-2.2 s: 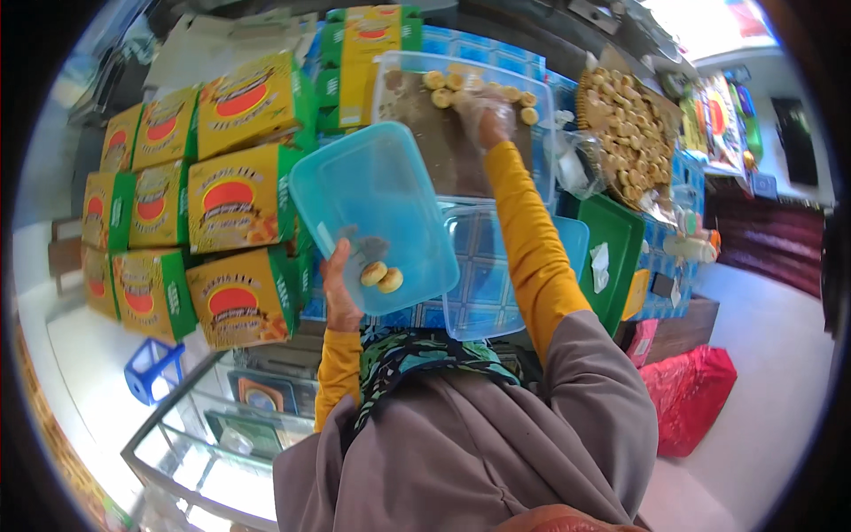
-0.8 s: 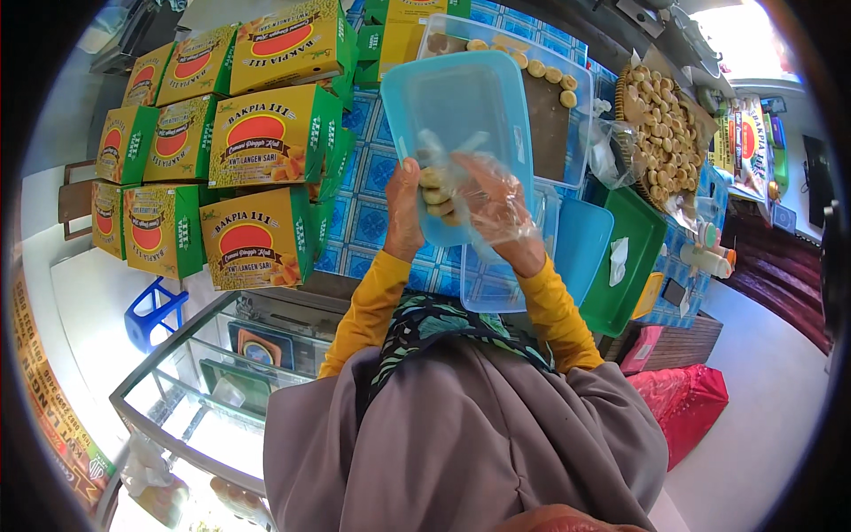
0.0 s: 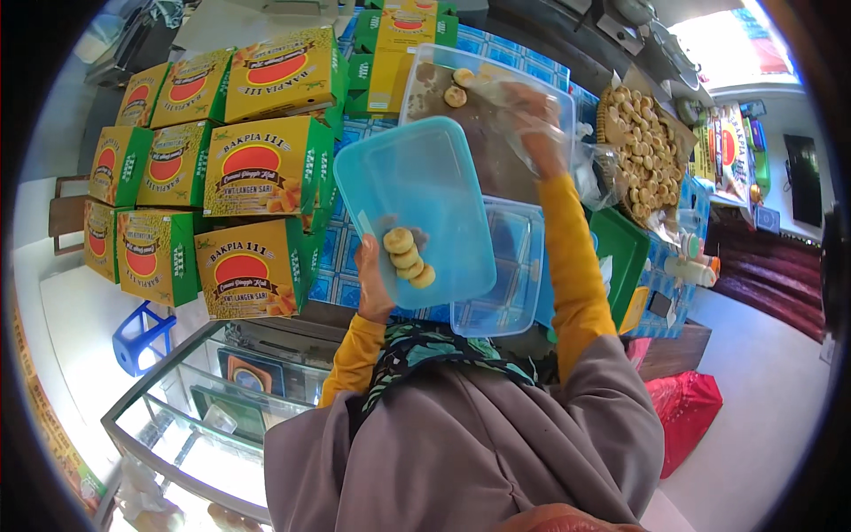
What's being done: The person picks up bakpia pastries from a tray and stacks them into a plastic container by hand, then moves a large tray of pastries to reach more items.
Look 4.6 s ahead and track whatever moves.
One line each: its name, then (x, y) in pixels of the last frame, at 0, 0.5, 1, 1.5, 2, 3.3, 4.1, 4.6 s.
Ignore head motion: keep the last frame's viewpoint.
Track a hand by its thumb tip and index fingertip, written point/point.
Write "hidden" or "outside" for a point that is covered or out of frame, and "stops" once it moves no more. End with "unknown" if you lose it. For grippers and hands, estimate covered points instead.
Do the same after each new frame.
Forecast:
blue plastic container: (415, 213) (389, 221) (399, 209) (402, 205) (418, 194) (420, 208) (404, 211) (436, 207)
pair of round pastries: (400, 247) (379, 258) (381, 246) (383, 243) (400, 233) (402, 246) (383, 251) (406, 244)
pair of round pastries: (459, 88) hidden hidden hidden (406, 187) (395, 217) (381, 222) (405, 215)
left hand: (358, 236)/(395, 218) (336, 246)/(372, 259) (344, 224)/(376, 246) (349, 220)/(378, 242) (365, 212)/(400, 214) (351, 234)/(403, 219) (351, 229)/(388, 216) (375, 218)/(408, 211)
right hand: (509, 107)/(504, 85) (471, 87)/(476, 86) (455, 78)/(463, 68) (438, 86)/(438, 66) (427, 193)/(407, 157) (523, 115)/(531, 112) (462, 93)/(466, 87) (409, 197)/(387, 171)

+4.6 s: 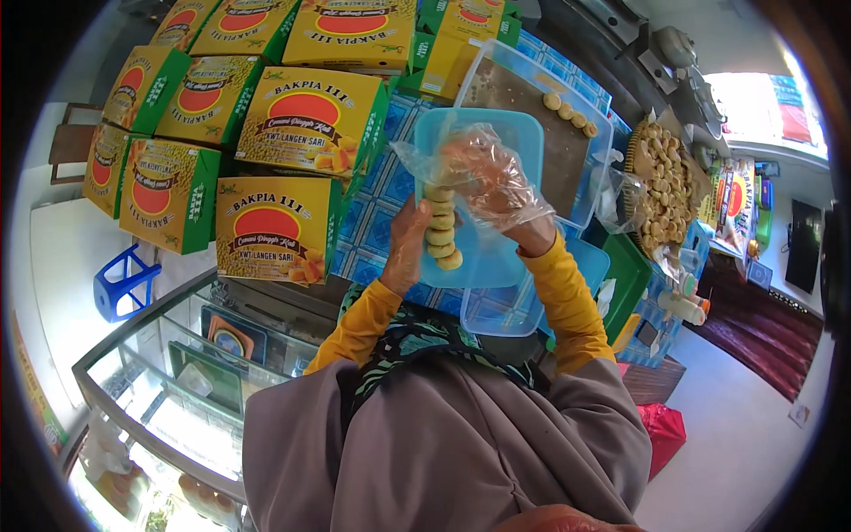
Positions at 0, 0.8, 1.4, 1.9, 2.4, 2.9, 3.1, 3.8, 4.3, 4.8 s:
blue plastic container: (477, 199) (439, 205) (439, 194) (450, 195) (450, 195) (484, 208) (474, 200) (484, 186) (468, 186) (444, 192)
pair of round pastries: (440, 230) (415, 238) (416, 230) (423, 230) (423, 229) (448, 239) (444, 235) (455, 221) (449, 224) (429, 231)
pair of round pastries: (439, 201) (411, 209) (412, 202) (420, 202) (419, 203) (446, 212) (440, 207) (451, 194) (441, 195) (418, 205)
pair of round pastries: (445, 170) (409, 178) (409, 170) (419, 169) (415, 172) (447, 183) (437, 176) (447, 165) (436, 166) (412, 175)
pair of round pastries: hidden hidden (551, 107) (554, 105) (496, 134) (444, 151) (432, 145) (440, 135) (427, 136) (403, 144)
left hand: (417, 198)/(445, 198) (382, 212)/(422, 206) (379, 206)/(420, 200) (388, 203)/(425, 199) (399, 205)/(427, 201) (429, 212)/(452, 206) (423, 202)/(452, 205) (432, 194)/(451, 188) (408, 199)/(449, 198) (386, 213)/(427, 207)
right hand: (459, 184)/(444, 153) (558, 106)/(566, 107) (554, 111)/(558, 110) (548, 100)/(551, 98) (523, 121)/(509, 125) (473, 164)/(479, 158) (473, 187)/(471, 164) (463, 245)/(471, 230) (598, 176)/(607, 159) (570, 123)/(575, 124)

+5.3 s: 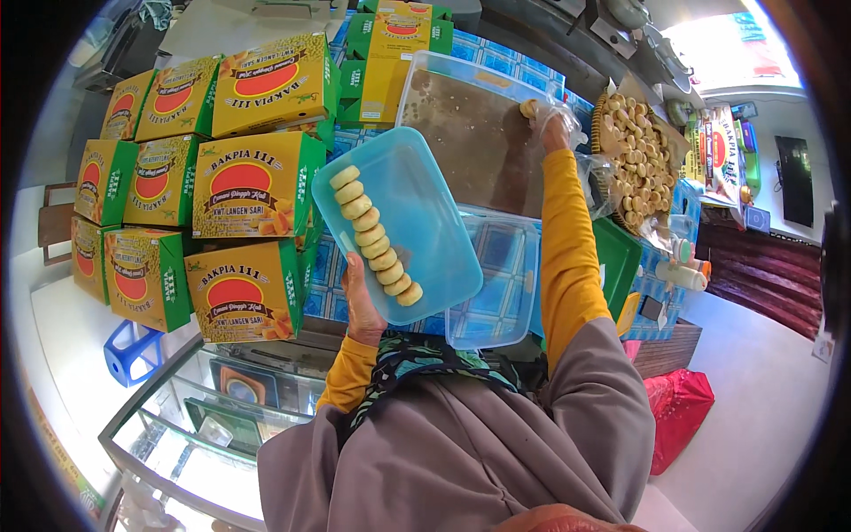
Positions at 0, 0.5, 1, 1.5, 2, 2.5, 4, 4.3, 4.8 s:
blue plastic container: (398, 225) (391, 228) (405, 215) (425, 214) (433, 213) (391, 246) (377, 277) (378, 275) (375, 284)
small clear plastic container: (496, 285) (496, 285) (496, 285) (496, 285) (496, 285) (477, 280) (585, 296) stops
pair of round pastries: (387, 267) (377, 268) (388, 256) (399, 256) (414, 250) (389, 284) (361, 307) (368, 306) (366, 315)
pair of round pastries: (372, 242) (366, 242) (378, 227) (395, 225) (405, 221) (379, 260) (357, 284) (360, 283) (359, 295)
pair of round pastries: (360, 213) (352, 216) (367, 200) (389, 197) (407, 189) (378, 232) (362, 261) (362, 259) (356, 272)
pair of round pastries: (347, 185) (339, 186) (356, 170) (382, 161) (394, 154) (346, 199) (350, 230) (344, 229) (341, 248)
pair of round pastries: (532, 110) hidden hidden hidden (444, 272) (425, 295) (390, 325) (399, 320) (404, 320)
left hand: (337, 260)/(379, 243) (340, 253)/(376, 246) (353, 234)/(388, 231) (369, 235)/(392, 225) (372, 229)/(414, 220) (350, 282)/(379, 253) (338, 290)/(357, 280) (337, 298)/(365, 279) (341, 305)/(358, 295)
right hand: (523, 106)/(530, 109) (486, 105)/(488, 102) (455, 273)/(425, 256) (438, 280)/(412, 267) (659, 226)/(660, 220) (524, 267)/(528, 257) (630, 274)/(628, 266) (581, 202)/(600, 197) (585, 196)/(599, 196)

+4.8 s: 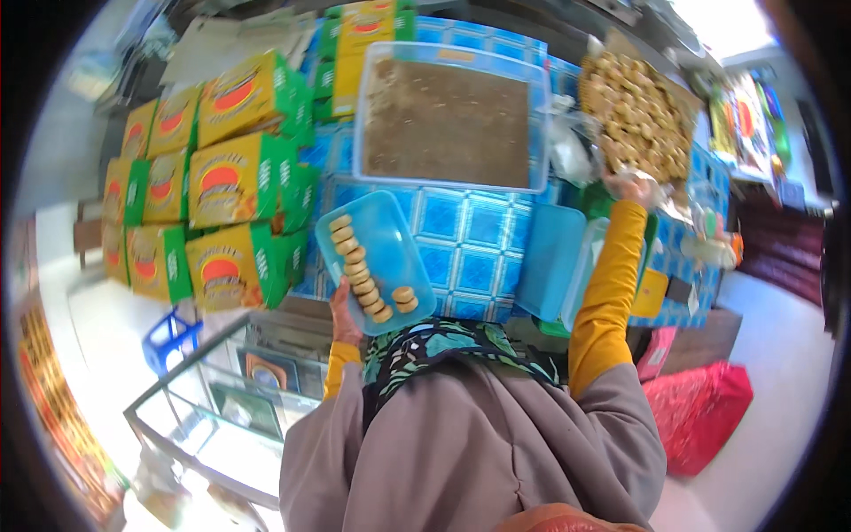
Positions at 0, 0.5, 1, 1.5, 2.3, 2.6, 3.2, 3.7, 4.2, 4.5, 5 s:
paper-lined wicker tray of pastries: (638, 114) (638, 114) (638, 114) (624, 125) (636, 112) (556, 108) (451, 125) (448, 127) (474, 154) (466, 159) (488, 157)
pair of round pastries: (366, 293) (359, 286) hidden hidden hidden hidden (343, 281) (343, 281) (343, 281) (343, 281) (348, 291)
left hand: (337, 282)/(358, 273) (340, 269)/(335, 284) (563, 81)/(567, 84) (582, 85)/(577, 90) (571, 86)/(561, 88) (463, 145)/(465, 139) (387, 191)/(398, 195) (335, 122)/(347, 127) (405, 190)/(411, 188) (405, 205)/(413, 201) (385, 233)/(390, 225)
right hand: (598, 167)/(617, 168) (601, 171)/(631, 169) (679, 191)/(684, 196) (656, 190)/(661, 194) (694, 203)/(699, 190) (656, 166)/(658, 151) (570, 117)/(567, 109) (571, 106)/(560, 102) (594, 117)/(585, 117) (586, 106)/(579, 107) (607, 110)/(604, 106)

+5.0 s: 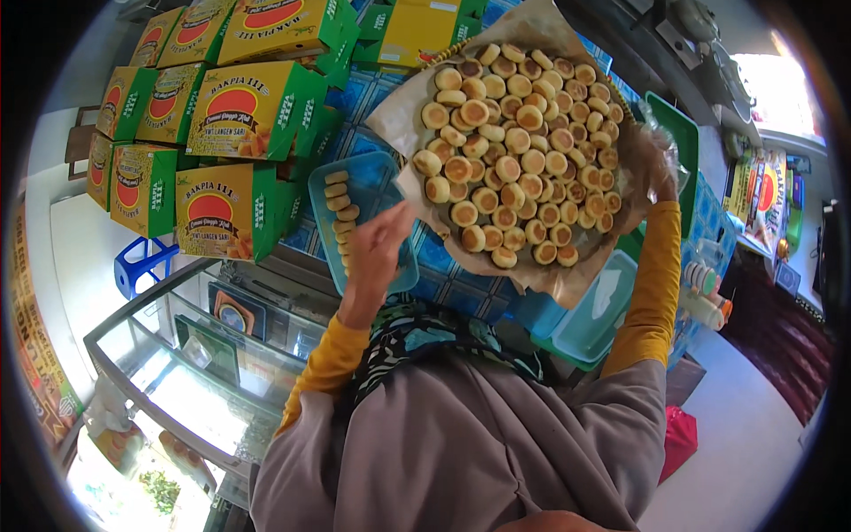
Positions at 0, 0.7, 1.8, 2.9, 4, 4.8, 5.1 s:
blue plastic container: (360, 222) (356, 233) (417, 219) (418, 225) (372, 255) (371, 238) (376, 235)
paper-lined wicker tray of pastries: (519, 153) (510, 177) stops
pair of round pastries: (343, 264) (343, 273) (361, 296) (367, 289) (343, 315) (350, 291) (356, 287)
pair of round pastries: (344, 237) (342, 242) (380, 228) (386, 230) (341, 268) (342, 255) (347, 251)
pair of round pastries: (343, 207) (338, 217) (379, 182) (386, 189) (334, 231) (330, 223) (336, 218)
pair of round pastries: (336, 184) (327, 192) (375, 137) (381, 145) (326, 194) (319, 190) (327, 186)
pair of round pastries: hidden (386, 279) hidden (425, 293) (388, 324) (394, 302) (397, 300)
left hand: (398, 210)/(402, 200) (327, 251)/(342, 246) (335, 197)/(368, 212) (341, 197)/(390, 203) (322, 237)/(380, 226) (305, 242)/(345, 229) (309, 239)/(345, 229)
right hand: (646, 142)/(643, 136) (420, 286)/(413, 274) (424, 319)/(402, 295) (433, 258)/(408, 234) (461, 296)/(461, 258) (455, 186)/(460, 163) (454, 181)/(459, 155)

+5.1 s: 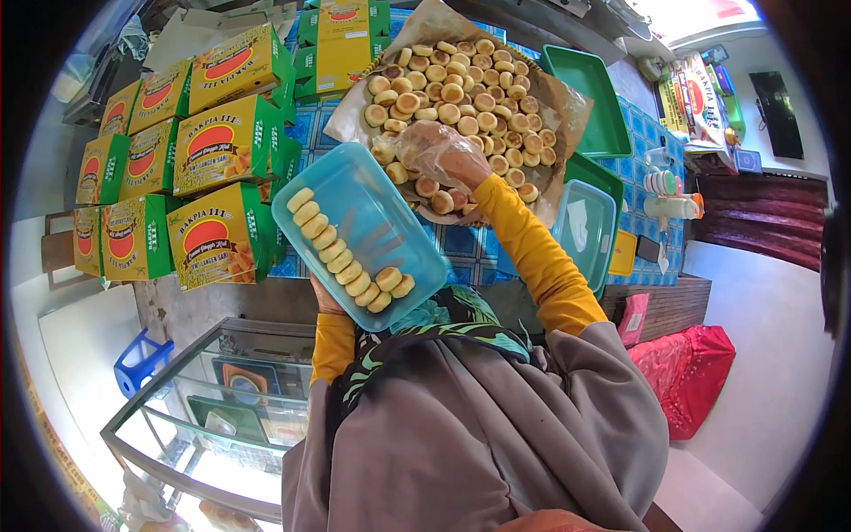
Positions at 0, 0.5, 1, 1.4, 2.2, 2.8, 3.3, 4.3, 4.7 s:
blue plastic container: (359, 235) (364, 223) (368, 224) (365, 235) (353, 242) (354, 245) (357, 251) (366, 238) (384, 232)
pair of round pastries: (354, 278) (357, 267) (355, 258) (360, 279) (354, 287) (353, 291) (358, 296) (361, 283) (373, 282)
pair of round pastries: (336, 255) (340, 241) (343, 232) (343, 257) (334, 265) (335, 268) (337, 274) (343, 260) (355, 257)
pair of round pastries: (319, 231) (324, 216) (326, 209) (326, 232) (314, 241) (315, 243) (317, 251) (325, 233) (338, 228)
pair of round pastries: (303, 206) (307, 191) (315, 188) (304, 205) (292, 217) (292, 219) (294, 226) (303, 208) (318, 202)
pair of round pastries: (395, 282) (397, 270) (391, 288) (409, 273) (401, 278) (401, 282) (404, 287) (408, 279) (419, 285)
pair of round pastries: (387, 149) (379, 202) (371, 279) (385, 261) (376, 267) (378, 270) (379, 275) (386, 265) (397, 270)
left hand: (299, 256)/(330, 236) (299, 236)/(330, 226) (306, 231)/(338, 213) (307, 248)/(334, 234) (293, 256)/(332, 227) (295, 256)/(331, 238) (299, 268)/(328, 248) (298, 249)/(333, 225) (309, 242)/(354, 215)
right hand: (411, 160)/(409, 139) (414, 172)/(399, 141) (398, 273)/(370, 259) (433, 48)/(432, 38) (395, 59)/(394, 48) (422, 60)/(415, 45) (395, 171)/(389, 156) (390, 240)/(371, 217) (396, 267)/(368, 238)

